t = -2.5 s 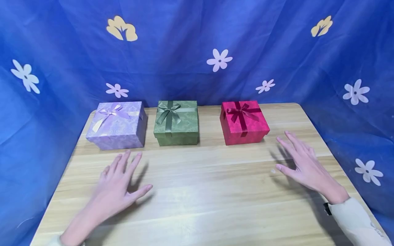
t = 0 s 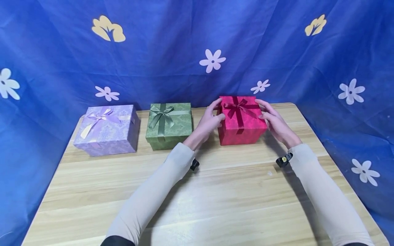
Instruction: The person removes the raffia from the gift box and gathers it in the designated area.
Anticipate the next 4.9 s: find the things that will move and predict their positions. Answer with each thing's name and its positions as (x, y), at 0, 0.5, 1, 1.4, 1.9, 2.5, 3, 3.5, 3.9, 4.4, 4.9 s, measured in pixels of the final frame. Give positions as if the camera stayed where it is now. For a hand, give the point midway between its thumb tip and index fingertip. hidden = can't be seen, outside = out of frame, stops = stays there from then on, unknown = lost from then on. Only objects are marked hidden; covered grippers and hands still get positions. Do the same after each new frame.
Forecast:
red gift box lid with ribbon bow: (242, 113) (247, 112) (251, 115) (252, 120) (256, 125) (260, 150) (251, 158) (248, 161) (248, 162) stops
left hand: (213, 106) (215, 109) (218, 118) (217, 121) (216, 127) (222, 141) (222, 158) (222, 165) (222, 166) (221, 167) (219, 163)
right hand: (248, 108) (256, 107) (263, 121) (265, 125) (265, 132) (270, 143) (263, 158) (259, 161) (258, 162) stops

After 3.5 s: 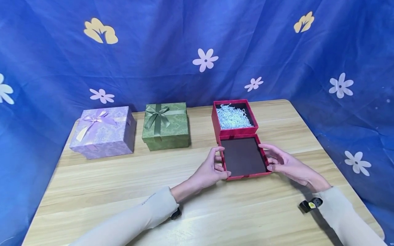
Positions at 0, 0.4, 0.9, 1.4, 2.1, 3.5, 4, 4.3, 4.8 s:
clump of light blue raffia: (233, 118) (233, 118) (233, 118) (233, 118) (233, 118) (227, 118) (226, 118) (225, 118) (228, 116)
left hand: (218, 162) (218, 163) (217, 164) (215, 160) (210, 135) (214, 116) stops
right hand: (254, 157) (253, 158) (252, 159) (251, 158) (257, 132) (214, 114) (211, 117) (209, 119) (212, 117)

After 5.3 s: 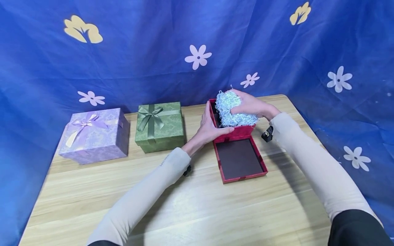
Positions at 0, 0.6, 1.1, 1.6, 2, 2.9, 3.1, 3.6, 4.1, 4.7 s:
clump of light blue raffia: (233, 110) (255, 95) (277, 85) (272, 95) (266, 100) stops
left hand: (210, 113) (212, 111) (212, 111) (212, 112) (212, 112) (211, 113) (211, 113) (207, 111) (203, 109) (196, 104)
right hand: (218, 103) (246, 83) (272, 72) (271, 82) (269, 91) (264, 91) (266, 90) (266, 93) (266, 97) (255, 99)

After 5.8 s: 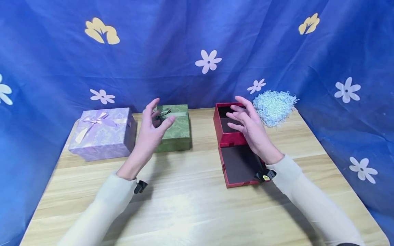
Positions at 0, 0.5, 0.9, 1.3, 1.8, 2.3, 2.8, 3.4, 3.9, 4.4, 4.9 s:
green gift box lid with ribbon bow: (169, 122) (169, 122) (169, 122) (166, 123) (167, 122) (167, 121) (167, 117) (168, 112) (167, 114) (168, 119) (173, 138)
left hand: (155, 106) (134, 111) (134, 113) (136, 115) (137, 114) (137, 114) (132, 111) (132, 115) (132, 116) (132, 124) (131, 137)
right hand: (226, 105) (203, 106) (182, 113) (175, 115) (175, 114) (175, 113) (178, 109) (179, 115) (183, 113) (186, 120) (189, 137)

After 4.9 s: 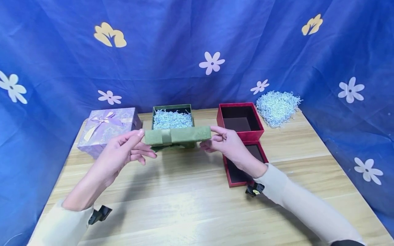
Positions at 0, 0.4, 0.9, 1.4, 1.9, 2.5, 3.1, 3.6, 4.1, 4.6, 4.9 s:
green gift box lid with ribbon bow: (178, 137) (180, 155) (178, 163) (176, 169) stops
clump of light blue raffia: (172, 120) (172, 120) (172, 120) (172, 120) (172, 120) (172, 120) (172, 120) (172, 120) (161, 121) (158, 120) (158, 120)
left hand: (137, 136) (142, 152) (143, 166) (143, 173) (144, 174) (138, 163) (140, 141) (145, 129) (150, 124) stops
right hand: (193, 136) (196, 145) (190, 161) (184, 169) (184, 169) (184, 160) (176, 122) (155, 114) (153, 119) (147, 120) (146, 121)

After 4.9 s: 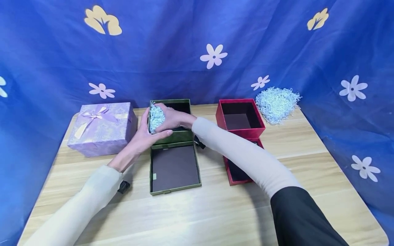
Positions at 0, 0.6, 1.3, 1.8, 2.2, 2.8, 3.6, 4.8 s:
clump of light blue raffia: (158, 118) (160, 119) (165, 115) (172, 103) (182, 93) (207, 85) (250, 93) (296, 123)
right hand: (143, 118) (146, 118) (150, 108) (159, 89) (170, 79) (195, 70) (247, 77) (294, 111)

